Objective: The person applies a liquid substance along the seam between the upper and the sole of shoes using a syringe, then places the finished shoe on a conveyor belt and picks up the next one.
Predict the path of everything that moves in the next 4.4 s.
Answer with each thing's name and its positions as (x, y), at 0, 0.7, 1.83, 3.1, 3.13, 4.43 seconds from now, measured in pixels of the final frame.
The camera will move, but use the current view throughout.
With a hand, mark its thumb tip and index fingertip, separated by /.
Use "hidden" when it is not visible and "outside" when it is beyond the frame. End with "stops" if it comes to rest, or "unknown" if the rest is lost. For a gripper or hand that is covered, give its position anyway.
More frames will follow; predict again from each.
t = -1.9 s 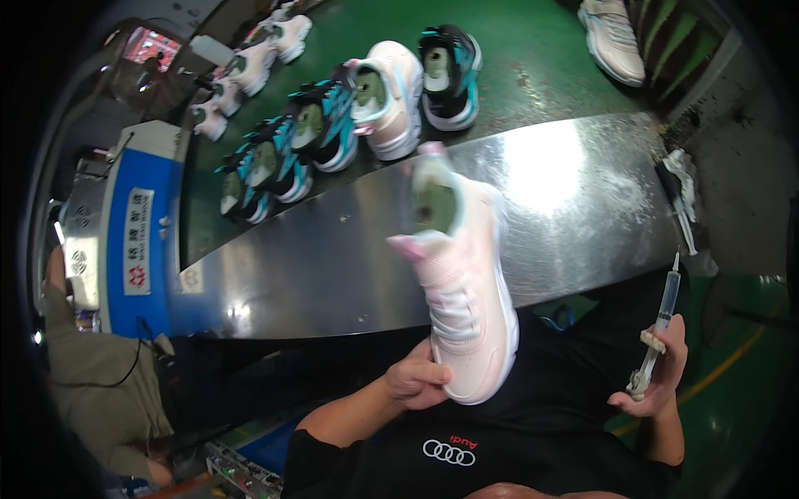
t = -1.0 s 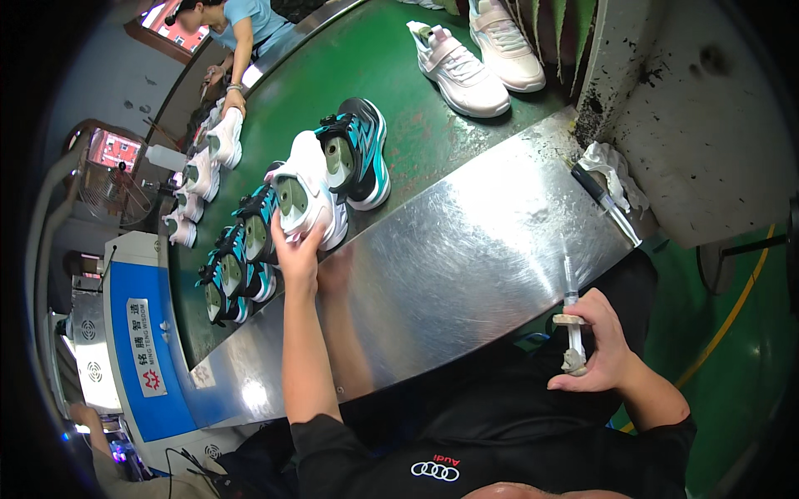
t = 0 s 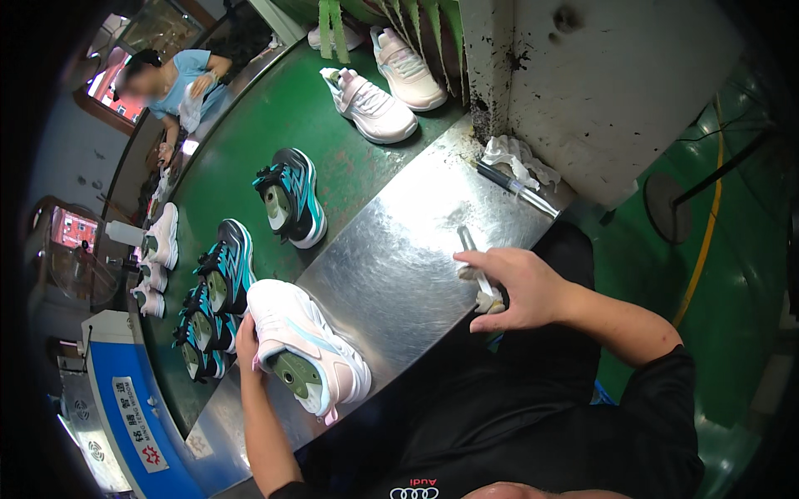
clear syringe with padded plunger: (476, 264) (434, 313) (337, 369) (397, 343) (400, 342) (466, 371)
pale pink sneaker: (306, 349) (320, 357) (289, 394) (311, 352) (313, 349) (346, 348)
left hand: (258, 323)/(251, 309) (282, 351)/(290, 299) (327, 386)/(285, 325) (265, 349)/(287, 298) (265, 347)/(288, 297) (255, 320)/(278, 291)
right hand: (474, 327)/(460, 258) (585, 406)/(429, 305) (463, 435)/(323, 368) (512, 399)/(399, 342) (515, 399)/(402, 343) (560, 423)/(467, 374)

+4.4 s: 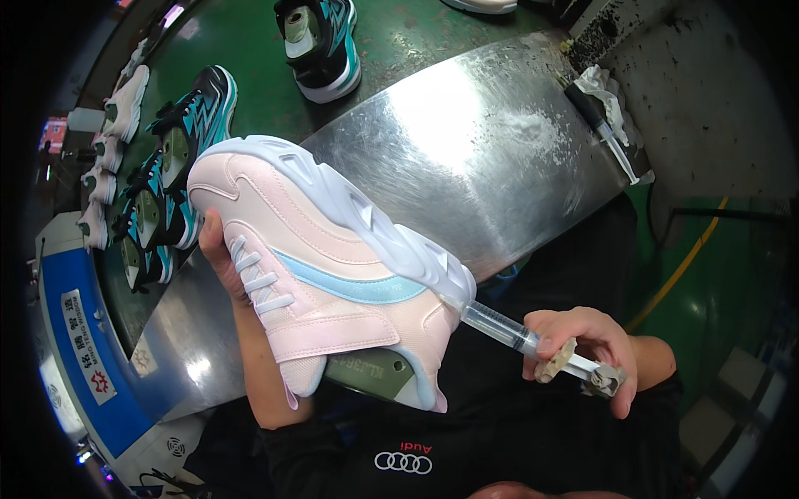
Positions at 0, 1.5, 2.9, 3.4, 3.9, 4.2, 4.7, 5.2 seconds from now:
clear syringe with padded plunger: (527, 344) (462, 341) (456, 393) (531, 443) (588, 450) (593, 444) (571, 434) (548, 423)
pale pink sneaker: (331, 268) (348, 317) (337, 320) (360, 320) (387, 313) (393, 313) (396, 292) (397, 274)
left hand: (204, 217)/(245, 173) (329, 423)/(331, 366) (368, 424)/(401, 385) (413, 407)/(437, 353) (457, 384)/(477, 327) (470, 368)/(491, 305) (475, 354)/(490, 311) (470, 352)/(494, 317)
right hand: (623, 428)/(537, 353) (508, 441)/(460, 346) outside/(459, 410) outside/(532, 469) outside/(587, 482) outside/(590, 480) outside/(553, 479) (520, 481)/(524, 462)

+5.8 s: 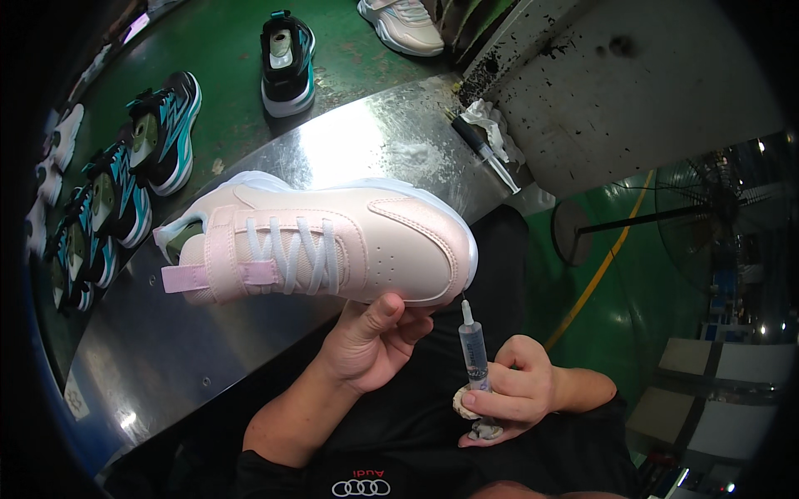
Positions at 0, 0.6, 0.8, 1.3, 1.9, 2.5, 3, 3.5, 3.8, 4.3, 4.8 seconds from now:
clear syringe with padded plunger: (476, 366) (476, 357) (538, 338) (482, 224) (484, 236) (484, 224) (482, 226) (460, 211) (455, 185) (473, 194) (432, 189)
pale pink sneaker: (322, 243) (330, 236) (336, 226) (327, 247) (422, 37) stops
black and teal sneaker: (287, 64) (287, 64) (287, 64) (287, 64) (287, 64) (359, 45) (372, 45) (307, 195) (309, 189) (292, 149) (265, 201)
left hand: (382, 299)/(416, 268) (393, 288)/(422, 262) (409, 282)/(420, 259) (329, 348)/(325, 285) (317, 104)/(293, 89) (281, 70)/(291, 68) (286, 66)/(291, 65) (288, 296)/(223, 224) (227, 136)/(232, 150) (252, 167)/(259, 125) (289, 243)/(262, 158)
right hand: (468, 431)/(465, 400) (472, 427)/(472, 389) (496, 408)/(525, 365) (468, 305)/(479, 233) (477, 305)/(486, 236) (481, 291)/(487, 224) (478, 301)/(485, 233) (455, 278)/(456, 212) (443, 250)/(443, 184) (534, 277)/(474, 189) (636, 214)/(462, 168)

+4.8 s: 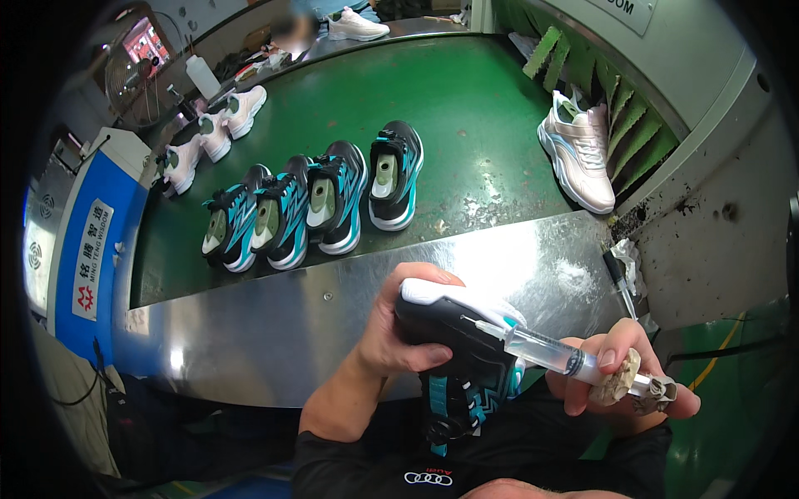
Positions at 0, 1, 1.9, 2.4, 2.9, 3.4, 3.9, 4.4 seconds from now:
clear syringe with padded plunger: (574, 363) (558, 365) (542, 372) (539, 405) (539, 409) (523, 394) (501, 401) (502, 420)
black and teal sneaker: (464, 356) (454, 359) (422, 329) (414, 330) (403, 332) (366, 353) (371, 370) (404, 370)
left hand: (447, 357)/(442, 279) (439, 358)/(429, 274) (386, 279)/(408, 243) (360, 252)/(393, 241) (356, 240)/(385, 233) (298, 301)/(314, 289) (297, 405)/(301, 378) (378, 460)/(395, 417)
right hand: (701, 402)/(601, 360) (663, 435)/(573, 366) (611, 445)/(552, 374) (604, 469)/(548, 410) (600, 468)/(549, 413) (563, 462)/(528, 397) (524, 471)/(505, 400) (525, 494)/(505, 423)

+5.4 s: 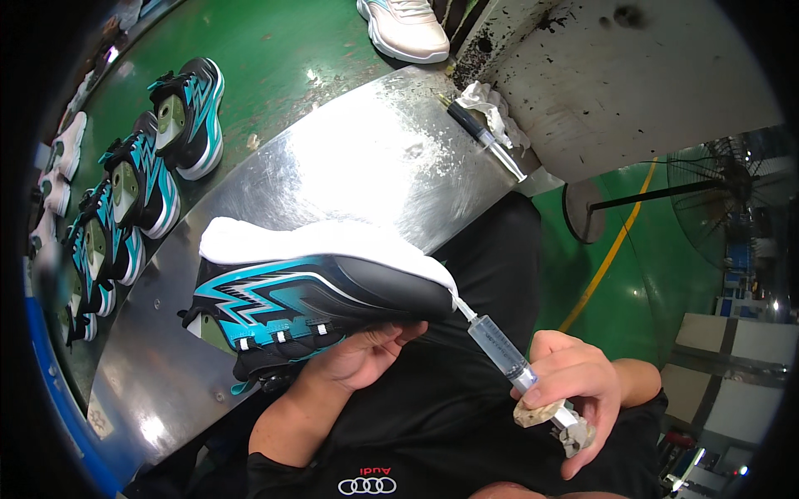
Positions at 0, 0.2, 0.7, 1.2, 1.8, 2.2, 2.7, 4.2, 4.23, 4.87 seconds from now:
clear syringe with padded plunger: (516, 369) (512, 370) (475, 363) (471, 356) (464, 237) (465, 232) (451, 171) (447, 233) (449, 236) (326, 364)
black and teal sneaker: (318, 297) (319, 294) (309, 265) (306, 247) (270, 303) (322, 19) stops
black and teal sneaker: (190, 119) (190, 119) (190, 119) (190, 119) (190, 119) (190, 119) (197, 100) (233, 294) (227, 299) (213, 359)
left hand: (389, 333)/(393, 294) (393, 316)/(391, 281) (377, 302)/(395, 264) (383, 290)/(404, 253) (296, 407)/(295, 323) (285, 136)/(293, 135) (214, 125)/(165, 111) (150, 230)/(168, 186) (140, 250)/(164, 190) (204, 358)/(166, 256)
right hand: (564, 480)/(527, 409) (541, 481)/(514, 409) (473, 439)/(464, 402) (469, 426)/(464, 392) (486, 334)/(464, 246) (479, 255)/(465, 243) (480, 210)/(480, 203) (451, 313)/(435, 228) (454, 319)/(436, 230) (657, 445)/(319, 376)

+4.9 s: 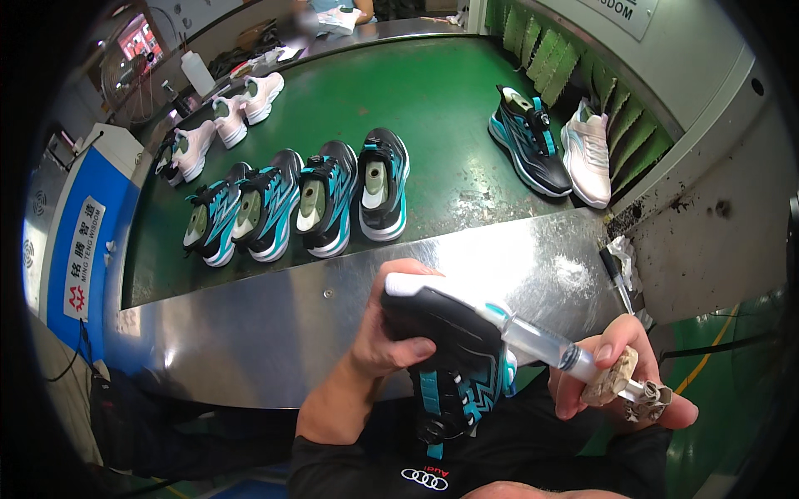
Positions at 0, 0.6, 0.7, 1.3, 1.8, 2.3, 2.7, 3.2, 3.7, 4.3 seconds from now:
clear syringe with padded plunger: (572, 359) (549, 362) (546, 361) (557, 357) (539, 366) (535, 397) (533, 410) (526, 400) (501, 397) (498, 404)
black and teal sneaker: (452, 352) (451, 361) (446, 359) (439, 341) (425, 328) (420, 326) (416, 323) (389, 339) (346, 360) (378, 377)
left hand: (430, 350)/(421, 268) (435, 367)/(429, 281) (432, 366)/(425, 280) (405, 328)/(404, 251) (372, 289)/(400, 252) (348, 264)/(385, 245) (345, 249)/(381, 238) (310, 264)/(337, 256) (266, 339)/(277, 325) (348, 460)/(354, 413)
right hand: (691, 424)/(591, 352) (682, 408)/(559, 354) (682, 413)/(565, 354) (651, 419)/(566, 357) (627, 425)/(548, 368) (612, 456)/(542, 402) (606, 464)/(544, 412) (587, 461)/(533, 409) (536, 466)/(503, 400) (525, 477)/(499, 410)

